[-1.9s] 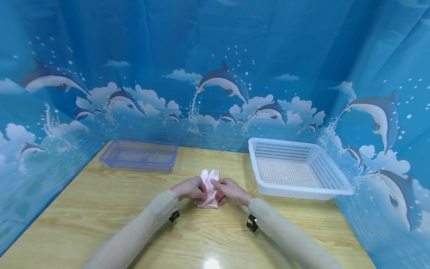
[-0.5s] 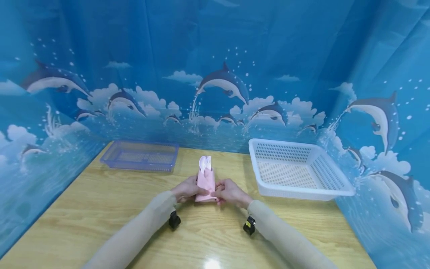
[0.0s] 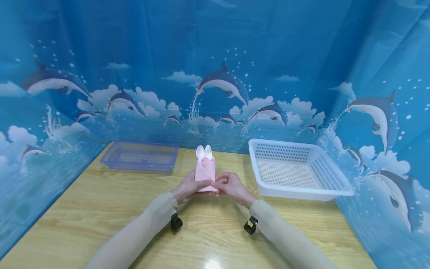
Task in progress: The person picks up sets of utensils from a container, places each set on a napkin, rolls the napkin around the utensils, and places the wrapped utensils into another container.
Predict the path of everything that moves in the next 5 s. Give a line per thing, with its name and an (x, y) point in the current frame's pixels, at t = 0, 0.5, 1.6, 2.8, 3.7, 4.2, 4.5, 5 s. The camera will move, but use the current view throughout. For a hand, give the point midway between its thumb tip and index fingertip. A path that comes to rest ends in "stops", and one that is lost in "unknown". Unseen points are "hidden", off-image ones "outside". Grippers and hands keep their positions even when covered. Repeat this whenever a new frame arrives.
right hand: (212, 184) (210, 191) (211, 195) (212, 191) (211, 187) (214, 182) (214, 182) (211, 188)

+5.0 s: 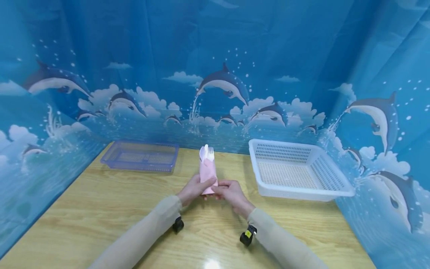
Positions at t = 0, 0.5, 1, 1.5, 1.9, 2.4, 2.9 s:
pink napkin bundle with plastic utensils: (208, 171) (210, 170) (214, 170) (216, 167) (220, 163) (232, 158) (255, 152)
left hand: (215, 180) (212, 180) (214, 179) (214, 175) (213, 171) (207, 169) (201, 171)
right hand: (211, 188) (214, 186) (216, 185) (218, 182) (223, 177) (236, 171) (257, 166)

